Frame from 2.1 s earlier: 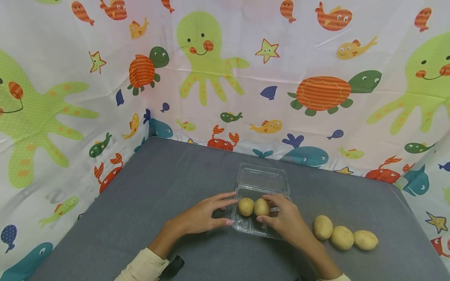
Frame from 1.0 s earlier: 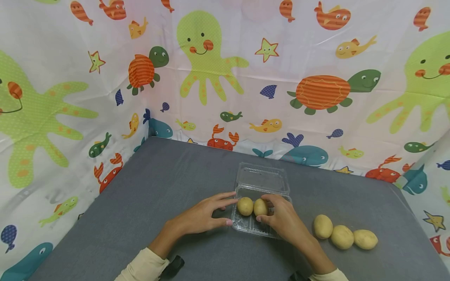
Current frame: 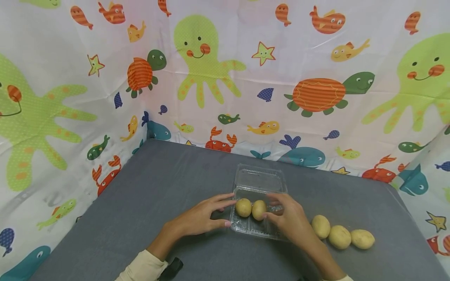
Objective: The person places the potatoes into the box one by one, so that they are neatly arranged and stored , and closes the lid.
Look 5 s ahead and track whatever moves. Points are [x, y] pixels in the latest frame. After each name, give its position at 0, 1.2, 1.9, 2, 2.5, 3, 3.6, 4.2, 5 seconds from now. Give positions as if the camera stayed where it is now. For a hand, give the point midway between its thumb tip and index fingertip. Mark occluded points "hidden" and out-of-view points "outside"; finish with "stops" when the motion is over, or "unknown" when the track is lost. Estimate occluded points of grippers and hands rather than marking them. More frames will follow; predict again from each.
right hand: [266, 204] [285, 201] [297, 203] [298, 203] [305, 206] [312, 208] [316, 213] [316, 218] [315, 224]

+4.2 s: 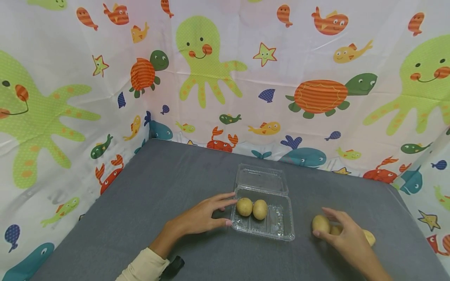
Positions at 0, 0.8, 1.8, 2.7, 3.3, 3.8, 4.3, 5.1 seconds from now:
oval yellow potato: [321, 226] [321, 227] [321, 227] [318, 220] [313, 215] [309, 212] [305, 208] [296, 206]
right hand: [317, 218] [315, 224] [315, 224] [313, 218] [309, 211] [305, 209] [302, 206] [294, 205]

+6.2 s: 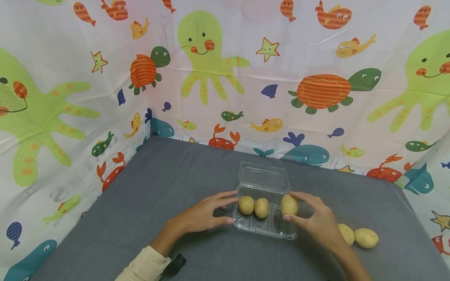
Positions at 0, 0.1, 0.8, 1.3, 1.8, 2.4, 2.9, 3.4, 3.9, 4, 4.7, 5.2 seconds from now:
oval yellow potato: [289, 206] [288, 206] [283, 207] [281, 209] [279, 211] stops
right hand: [287, 204] [286, 204] [281, 205] [278, 207] [276, 208] [275, 210] [274, 210] [277, 209] [286, 207] [288, 206] [308, 206] [322, 209]

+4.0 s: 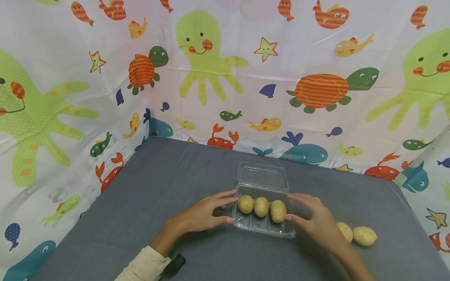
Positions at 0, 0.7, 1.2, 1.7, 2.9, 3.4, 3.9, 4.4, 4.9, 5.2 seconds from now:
right hand: [287, 205] [306, 205] [321, 208] [333, 212] [351, 222] [353, 227] [355, 232] [358, 234] stops

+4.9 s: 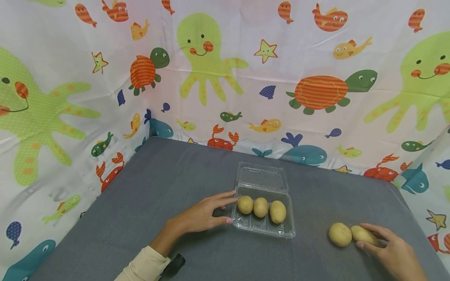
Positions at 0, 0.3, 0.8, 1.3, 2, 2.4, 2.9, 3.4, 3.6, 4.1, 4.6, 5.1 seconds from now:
elongated yellow potato: [364, 237] [364, 236] [365, 234] [366, 231] [360, 226] [354, 222] [341, 216] [325, 212] [318, 211] [307, 211] [297, 209] [286, 211]
right hand: [357, 234] [358, 234] [360, 232] [362, 227] [355, 220] [349, 217] [336, 212] [319, 209] [314, 208] [304, 209] [294, 208] [284, 208]

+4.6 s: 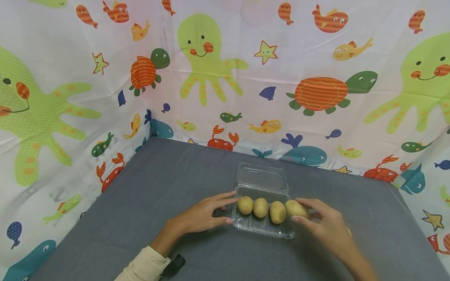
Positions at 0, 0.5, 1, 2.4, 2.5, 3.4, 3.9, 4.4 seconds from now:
elongated yellow potato: [297, 210] [286, 211] [277, 212] [258, 215] [257, 215] [249, 217] stops
right hand: [294, 208] [284, 209] [274, 212] [256, 213] [255, 213] [247, 215] stops

